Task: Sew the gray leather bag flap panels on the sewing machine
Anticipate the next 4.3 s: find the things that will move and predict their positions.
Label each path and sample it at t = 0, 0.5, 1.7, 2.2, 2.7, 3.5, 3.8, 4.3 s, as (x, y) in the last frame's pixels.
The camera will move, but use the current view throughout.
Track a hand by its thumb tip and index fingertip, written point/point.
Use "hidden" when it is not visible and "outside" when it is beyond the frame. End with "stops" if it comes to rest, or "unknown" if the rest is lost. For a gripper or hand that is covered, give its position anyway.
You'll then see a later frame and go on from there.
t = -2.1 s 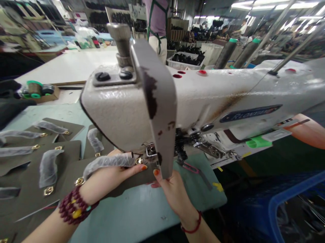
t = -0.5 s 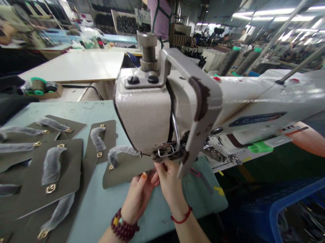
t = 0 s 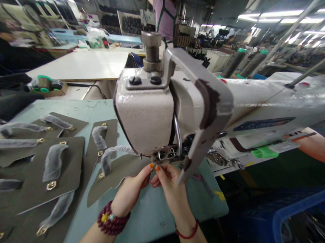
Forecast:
gray leather flap panel with wrapped handle: (118, 174) (119, 173) (127, 198) (129, 196) (125, 203) (150, 210) (151, 218) (153, 221)
right hand: (158, 165)/(155, 175) (156, 161)/(154, 174) (162, 173)/(160, 183) (150, 166)/(140, 172) (149, 168)/(152, 182) (157, 185)/(158, 197) (160, 194)/(156, 204) (162, 196)/(158, 210)

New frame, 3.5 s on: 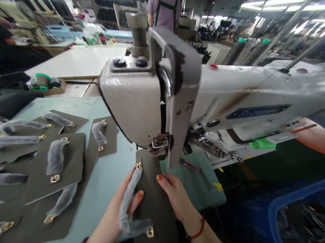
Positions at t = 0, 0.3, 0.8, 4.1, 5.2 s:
gray leather flap panel with wrapped handle: (150, 199) (150, 206) (152, 209) (136, 155) hidden
left hand: (136, 181)/(135, 166) (156, 176)/(158, 164) (154, 176)/(162, 174) unknown
right hand: (156, 176)/(157, 187) (159, 184)/(155, 193) (160, 186)/(157, 199) (153, 154)/(147, 162) unknown

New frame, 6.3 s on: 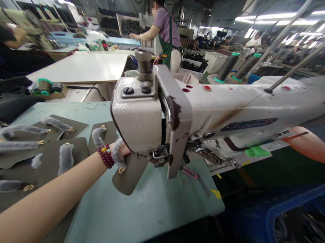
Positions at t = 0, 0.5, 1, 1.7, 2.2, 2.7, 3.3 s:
gray leather flap panel with wrapped handle: hidden hidden (145, 176) (143, 172) (144, 168) (144, 167) (147, 175)

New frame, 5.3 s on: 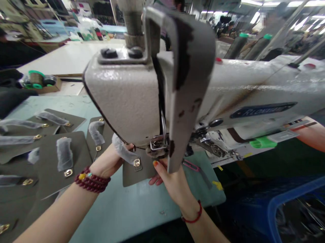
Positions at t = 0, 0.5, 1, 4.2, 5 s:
gray leather flap panel with wrapped handle: (136, 157) (139, 158) (138, 160) (127, 169) (117, 173)
right hand: (153, 161)/(152, 171) (154, 165)/(153, 180) (164, 161)/(154, 180) (164, 167)/(168, 181) (154, 158)/(154, 175)

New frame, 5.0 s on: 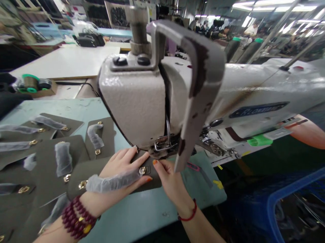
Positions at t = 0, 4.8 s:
gray leather flap panel with wrapped handle: (119, 175) (127, 197)
left hand: (148, 176)/(148, 156) (130, 167)/(128, 154)
right hand: (155, 160)/(156, 176) (156, 161)/(151, 171)

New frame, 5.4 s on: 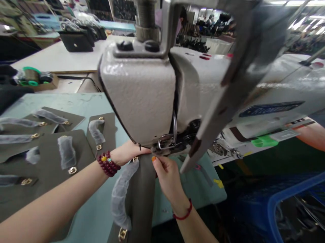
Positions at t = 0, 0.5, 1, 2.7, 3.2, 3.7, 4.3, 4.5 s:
gray leather flap panel with wrapped handle: (138, 199) (154, 199) (153, 193) (118, 205) (124, 204) (123, 214) (141, 125) (141, 125)
gray leather flap panel with wrapped handle: (66, 161) (66, 161) (66, 161) (66, 161) (66, 161) (66, 161) (57, 157) (62, 175)
left hand: (153, 149)/(149, 135) (157, 153)/(157, 153) (130, 162)/(128, 147) (118, 167)/(121, 164) (122, 173)/(120, 164) (116, 196)/(99, 171) (42, 167)/(56, 164) (34, 198)/(52, 178)
right hand: (154, 158)/(158, 173) (158, 158)/(163, 170) (158, 162)/(167, 175) unknown

